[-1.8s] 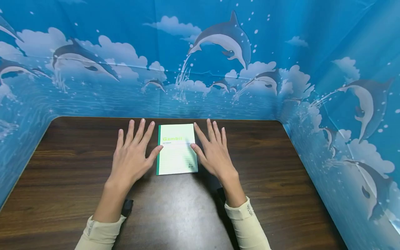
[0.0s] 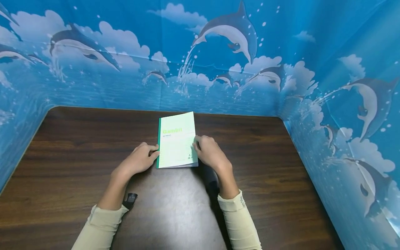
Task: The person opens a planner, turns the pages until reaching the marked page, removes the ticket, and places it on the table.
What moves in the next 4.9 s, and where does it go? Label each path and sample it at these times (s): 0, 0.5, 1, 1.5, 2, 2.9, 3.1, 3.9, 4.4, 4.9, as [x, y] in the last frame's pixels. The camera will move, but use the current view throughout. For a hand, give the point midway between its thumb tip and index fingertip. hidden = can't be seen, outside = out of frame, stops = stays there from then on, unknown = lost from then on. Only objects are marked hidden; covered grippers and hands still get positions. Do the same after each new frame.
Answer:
green-covered lined notebook: [177, 141] [171, 143] [169, 138] [158, 137] [154, 140] stops
left hand: [155, 150] [149, 145] [129, 133] [119, 135] [105, 142] [108, 149] stops
right hand: [189, 146] [167, 129] [148, 130] [134, 143] [131, 154] [138, 151] [155, 134] [180, 123] [181, 126] [187, 125]

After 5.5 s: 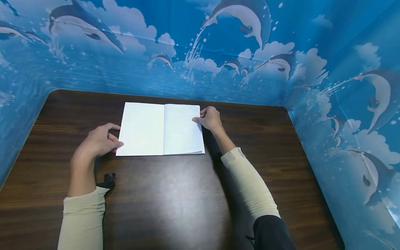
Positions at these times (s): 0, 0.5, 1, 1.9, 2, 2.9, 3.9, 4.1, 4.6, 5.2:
right hand: [192, 117] [192, 117] [192, 113] [169, 99] [163, 98] [125, 107] [121, 120] [121, 121] [147, 109] [176, 104]

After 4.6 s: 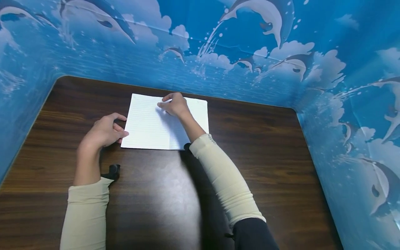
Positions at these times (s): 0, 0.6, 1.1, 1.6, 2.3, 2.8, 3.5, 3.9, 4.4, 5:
right hand: [155, 103] [185, 100] [196, 106] [195, 109] [196, 107] [196, 107] [195, 105] [194, 107] [193, 106] [188, 99]

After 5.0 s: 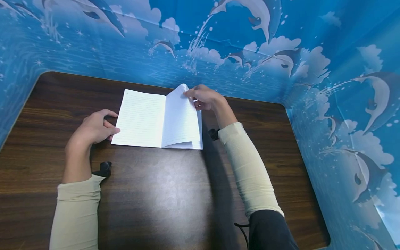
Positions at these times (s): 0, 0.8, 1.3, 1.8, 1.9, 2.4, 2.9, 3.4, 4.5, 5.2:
right hand: [179, 95] [188, 90] [180, 87] [159, 80] [153, 79] [130, 87] [125, 101] [123, 104] [146, 101] [190, 99]

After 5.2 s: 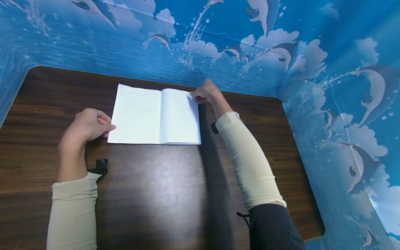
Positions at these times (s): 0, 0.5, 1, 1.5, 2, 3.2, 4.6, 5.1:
right hand: [186, 94] [188, 103] [188, 104] [188, 105] [191, 102] [183, 87] [126, 85] [121, 94]

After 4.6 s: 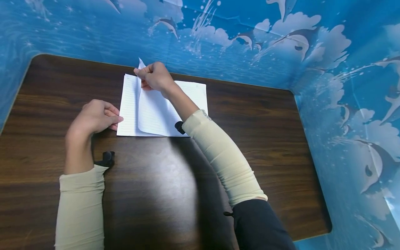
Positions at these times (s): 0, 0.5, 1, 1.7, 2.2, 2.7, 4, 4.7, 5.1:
right hand: [131, 75] [126, 85] [124, 91] [122, 92] [136, 82] [166, 69] [197, 95] stops

